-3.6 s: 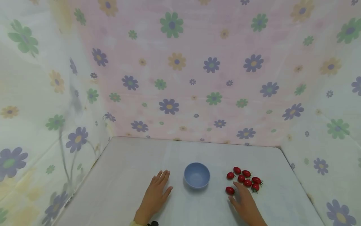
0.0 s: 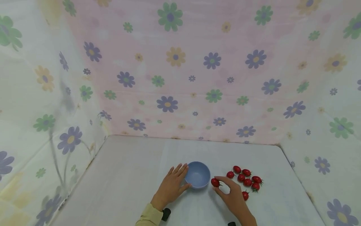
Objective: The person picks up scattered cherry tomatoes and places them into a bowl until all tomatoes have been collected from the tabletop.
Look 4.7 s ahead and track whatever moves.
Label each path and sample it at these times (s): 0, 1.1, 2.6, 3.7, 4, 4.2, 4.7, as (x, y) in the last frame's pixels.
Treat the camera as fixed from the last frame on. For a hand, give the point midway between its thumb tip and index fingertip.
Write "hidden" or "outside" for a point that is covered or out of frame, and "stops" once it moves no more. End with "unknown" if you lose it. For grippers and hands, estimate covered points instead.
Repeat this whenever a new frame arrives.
red cherry tomato: (215, 183) (204, 180) (197, 178) stops
right hand: (210, 182) (199, 179) (195, 177) (202, 179) (205, 181) (210, 184) (225, 192)

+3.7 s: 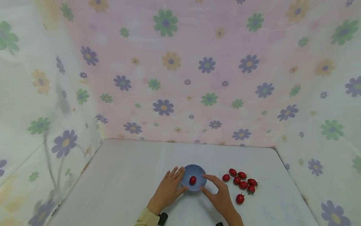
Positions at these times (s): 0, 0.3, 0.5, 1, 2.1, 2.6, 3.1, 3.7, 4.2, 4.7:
red cherry tomato: (240, 199) (240, 199) (240, 199) (240, 199) (240, 199) (238, 199) (237, 200) (235, 199) (227, 197) (219, 191)
right hand: (198, 181) (201, 184) (206, 186) (221, 195) (233, 196) (231, 199) (231, 200) (229, 199) (221, 197) (212, 192)

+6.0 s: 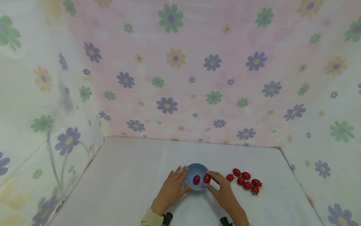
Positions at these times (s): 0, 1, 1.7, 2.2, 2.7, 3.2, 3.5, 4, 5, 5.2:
red cherry tomato: (207, 179) (203, 179) (199, 180) stops
right hand: (201, 178) (198, 178) (198, 180) (201, 179) (208, 180) (218, 185) (221, 183) (225, 179) (221, 178) (221, 178)

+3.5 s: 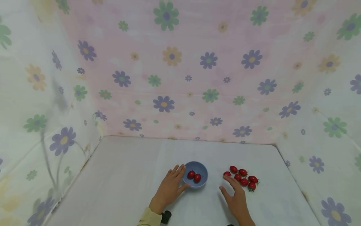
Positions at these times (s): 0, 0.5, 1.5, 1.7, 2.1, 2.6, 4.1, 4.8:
red cherry tomato: (227, 175) (227, 175) (224, 176) (224, 176) (224, 177) (224, 177) (200, 174) (194, 173)
right hand: (218, 181) (222, 177) (219, 176) (218, 176) (218, 177) (218, 177) (195, 174) (188, 174)

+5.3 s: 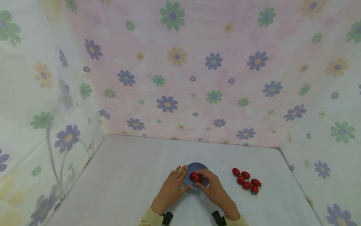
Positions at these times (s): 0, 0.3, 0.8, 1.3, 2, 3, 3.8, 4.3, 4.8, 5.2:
right hand: (191, 178) (191, 180) (191, 179) (194, 179) (206, 186) (229, 177) (233, 171) (230, 173) stops

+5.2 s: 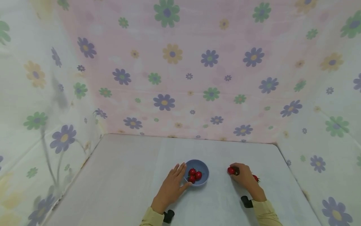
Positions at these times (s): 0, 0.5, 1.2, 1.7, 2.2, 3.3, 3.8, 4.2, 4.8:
red cherry tomato: (231, 170) (229, 170) (222, 170) (213, 169) (209, 170) (203, 175) (198, 180) stops
right hand: (227, 172) (225, 171) (217, 170) (209, 170) (204, 171) (198, 176) (197, 177) (199, 178) (204, 180)

